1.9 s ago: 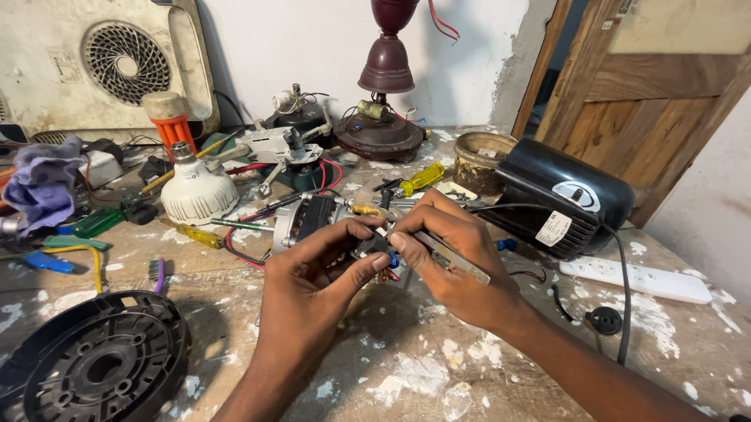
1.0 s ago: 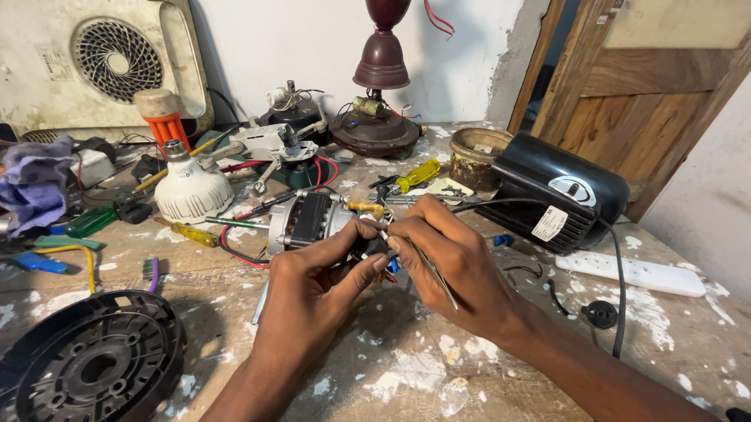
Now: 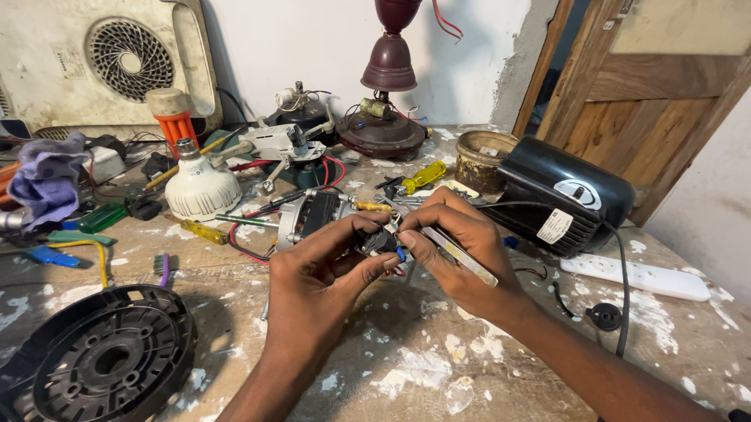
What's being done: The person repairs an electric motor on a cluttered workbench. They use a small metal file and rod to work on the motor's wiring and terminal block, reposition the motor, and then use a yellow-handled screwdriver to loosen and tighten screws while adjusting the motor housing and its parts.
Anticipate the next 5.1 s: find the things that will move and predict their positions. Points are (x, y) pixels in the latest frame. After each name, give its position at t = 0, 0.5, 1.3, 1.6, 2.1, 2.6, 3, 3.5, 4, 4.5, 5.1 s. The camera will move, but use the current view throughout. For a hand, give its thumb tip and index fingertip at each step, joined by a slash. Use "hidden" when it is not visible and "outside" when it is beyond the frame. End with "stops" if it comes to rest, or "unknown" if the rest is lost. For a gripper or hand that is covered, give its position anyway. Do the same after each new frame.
metal tweezers: (452, 250) (447, 252) (447, 256) (444, 257) (445, 255) (446, 260) (446, 262) (464, 244) (416, 234) (322, 304) (437, 207)
small black rotary switch with wires: (380, 241) (381, 243) (362, 225) (368, 229) (372, 232) (377, 235) (380, 236) (378, 243) (379, 257) (379, 257) (370, 257)
left hand: (386, 260)/(380, 228) (391, 263)/(385, 233) (356, 233)/(360, 207) (360, 235)/(364, 205) (372, 242)/(371, 207) (376, 249)/(377, 209) (385, 252)/(385, 216) (389, 256)/(384, 220) (374, 224)/(378, 206) (257, 253)/(292, 247) (374, 284)/(356, 237)
right hand: (403, 241)/(404, 232) (401, 243)/(406, 236) (400, 243)/(404, 237) (399, 246)/(398, 241) (398, 246)/(398, 242) (398, 246)/(399, 241) (399, 244)/(400, 237) (422, 217)/(414, 207) (397, 238)/(396, 213) (317, 309)/(282, 273) (410, 228)/(402, 207)

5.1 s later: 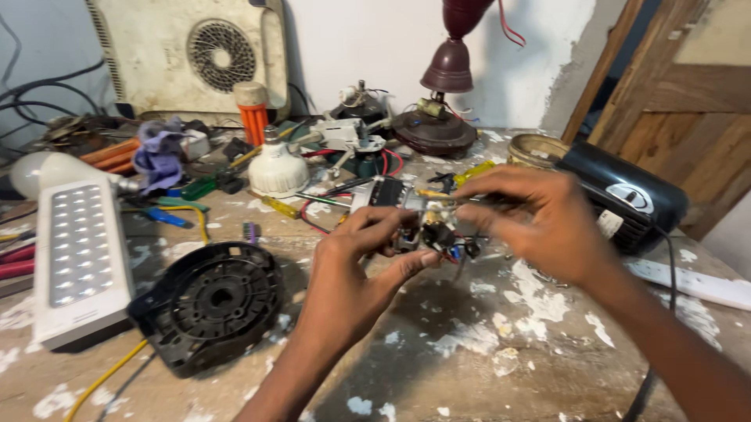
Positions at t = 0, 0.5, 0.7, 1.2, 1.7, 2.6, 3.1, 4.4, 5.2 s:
metal tweezers: (490, 199) (505, 231) (498, 239) (488, 243) (488, 251) (491, 250) (490, 248) (483, 260) (493, 232)
small black rotary switch with wires: (432, 234) (437, 245) (435, 246) (437, 248) (441, 251) (441, 250) (441, 253) (447, 259) (436, 251)
left hand: (429, 262)/(414, 220) (437, 272)/(433, 227) (438, 275)/(431, 235) (440, 279)/(440, 235) (439, 280)/(442, 239) (437, 278)/(439, 236) (439, 280)/(438, 241) (439, 284)/(437, 252) (430, 266)/(430, 240)
right hand: (463, 216)/(457, 197) (500, 245)/(489, 225) (486, 253)/(482, 234) (477, 258)/(469, 236) (463, 269)/(458, 247) (463, 258)/(453, 241) (459, 264)/(466, 249) (452, 268)/(453, 256) (465, 247)/(450, 213)

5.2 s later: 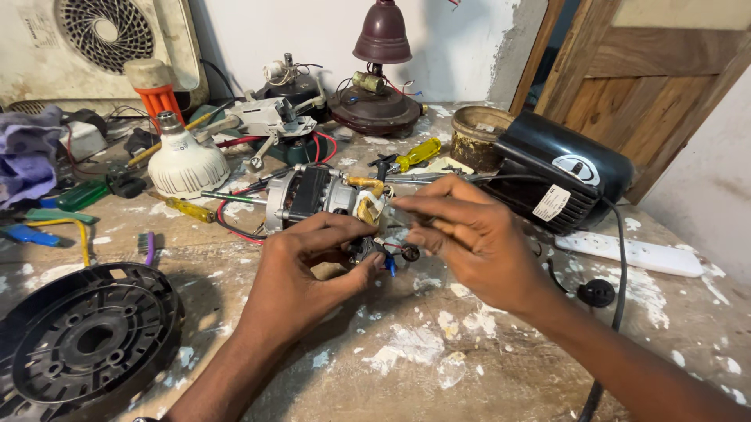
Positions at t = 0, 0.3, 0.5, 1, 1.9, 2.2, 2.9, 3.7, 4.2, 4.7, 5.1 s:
metal tweezers: (437, 220) (410, 227) (407, 231) (387, 235) (371, 240) (368, 240) (362, 238) (327, 197) (168, 259) (211, 244) (211, 244)
small black rotary switch with wires: (370, 251) (366, 248) (365, 246) (364, 253) (360, 261) (359, 265) stops
left hand: (373, 263)/(373, 233) (374, 264)/(374, 233) (370, 265)/(371, 229) (364, 251)/(369, 238) (361, 244)/(363, 237) (355, 247)/(359, 243) (349, 242)/(359, 247) (281, 190)/(290, 181) (160, 200)/(148, 214) (224, 218)/(213, 208) (291, 251)/(272, 242)
right hand: (408, 239)/(389, 202) (392, 245)/(385, 220) (396, 249)/(380, 225) (387, 254)/(380, 239) (375, 256)/(378, 249) (372, 254)/(376, 244) (367, 253)/(371, 239) (399, 211)/(395, 194) (379, 250)/(383, 238) (378, 256)/(381, 245) (379, 241)/(383, 230)

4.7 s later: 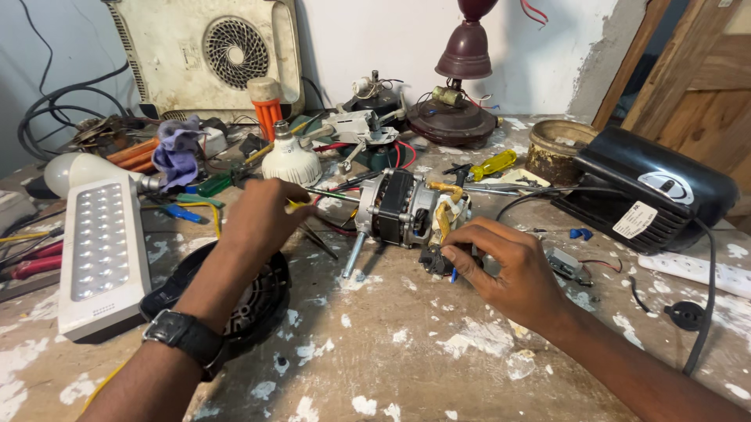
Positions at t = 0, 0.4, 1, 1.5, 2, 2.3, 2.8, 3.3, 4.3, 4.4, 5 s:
small black rotary switch with wires: (438, 260) (440, 259) (438, 253) (434, 238) (434, 234) (439, 241) (430, 239) (424, 226) (436, 230) (437, 231) (435, 239)
left hand: (310, 212)/(301, 202) (365, 245)/(348, 236) (441, 286)/(444, 237) (429, 267)/(426, 229) (427, 260)/(425, 227) (418, 243)/(421, 209) (413, 262)/(416, 232) (404, 237)/(414, 225) (422, 234)/(441, 214) (419, 243)/(436, 221) (430, 247)/(434, 223)
right hand: (446, 256)/(450, 246) (448, 242)/(452, 233) (450, 257)/(447, 245) (454, 247)/(450, 230) (454, 246)/(452, 229) (477, 216)/(477, 207) (444, 277)/(443, 241) (444, 246)/(439, 227) (449, 254)/(438, 232) (445, 252)/(443, 233) (445, 239)/(443, 223)

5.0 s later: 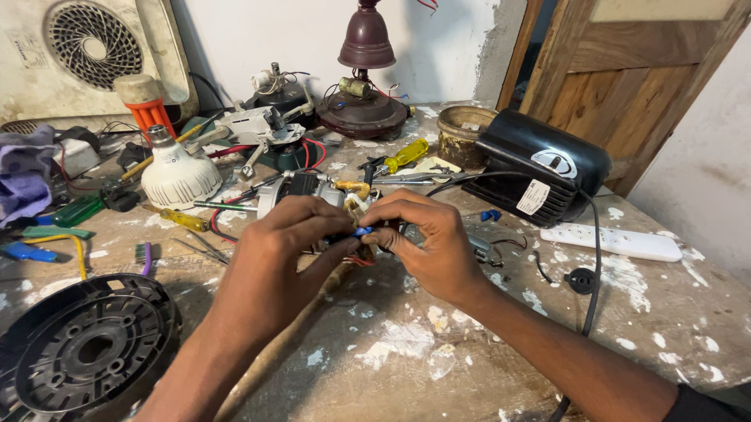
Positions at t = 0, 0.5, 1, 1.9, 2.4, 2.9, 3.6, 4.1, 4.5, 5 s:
small black rotary switch with wires: (345, 246) (342, 260) (342, 260) (342, 260) (342, 260) (340, 268) (338, 279) (349, 263) stops
silver and black electric motor: (300, 190) (300, 190) (300, 190) (300, 190) (300, 190) (300, 190) (300, 190) (325, 214) (339, 208) (311, 214)
left hand: (349, 251)/(351, 225) (342, 226)/(348, 204) (357, 230)/(359, 213) (344, 238)/(348, 226) (346, 246)/(352, 228) (344, 250)/(350, 235) (341, 303)/(341, 249) (333, 223)/(333, 215) (369, 204)/(374, 188) (306, 221)/(307, 188)
right hand: (367, 239)/(363, 223) (365, 240)/(363, 226) (368, 236)/(367, 213) (375, 247)/(361, 246) (374, 246)/(364, 231) (367, 254)/(368, 229) (368, 269)/(363, 224) (209, 396)/(126, 388) (184, 331)/(127, 356) (368, 149)/(366, 133)

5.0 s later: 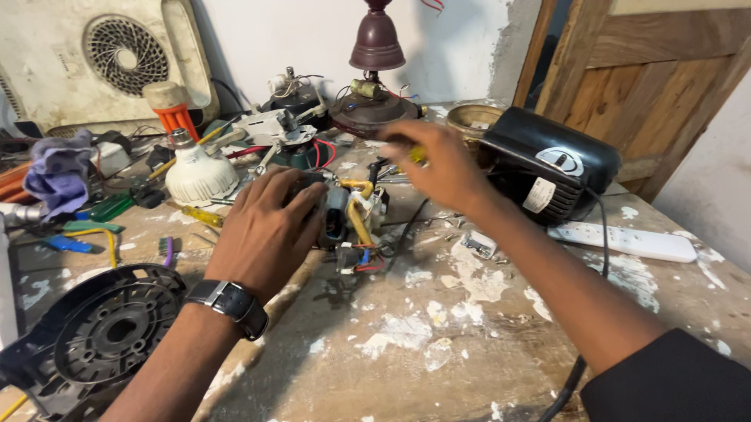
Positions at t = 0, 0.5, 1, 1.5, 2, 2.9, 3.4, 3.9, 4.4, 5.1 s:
silver and black electric motor: (319, 211) (318, 206) (324, 203) (321, 206) (317, 205) (315, 210) (319, 213) (327, 211) (350, 204) (371, 192)
large yellow-handled screwdriver: (411, 158) (411, 158) (400, 145) (398, 153) (441, 72) (419, 138) (409, 142) (327, 182) (299, 175) (403, 184)
left hand: (317, 218)/(319, 187) (345, 236)/(323, 193) (354, 233)/(332, 193) (354, 236)/(328, 192) (344, 236)/(319, 194) (334, 228)/(270, 193) (279, 201)/(279, 227) (267, 208)/(275, 203) (291, 191)/(285, 169) (343, 140)/(340, 107)
right hand: (378, 149)/(376, 133) (396, 173)/(388, 159) (408, 167)/(408, 168) (409, 143)/(409, 145) (454, 61)/(430, 58) (448, 142)/(414, 158) (486, 126)/(426, 146) (400, 221)/(392, 203) (374, 240)/(397, 196) (398, 240)/(414, 177)

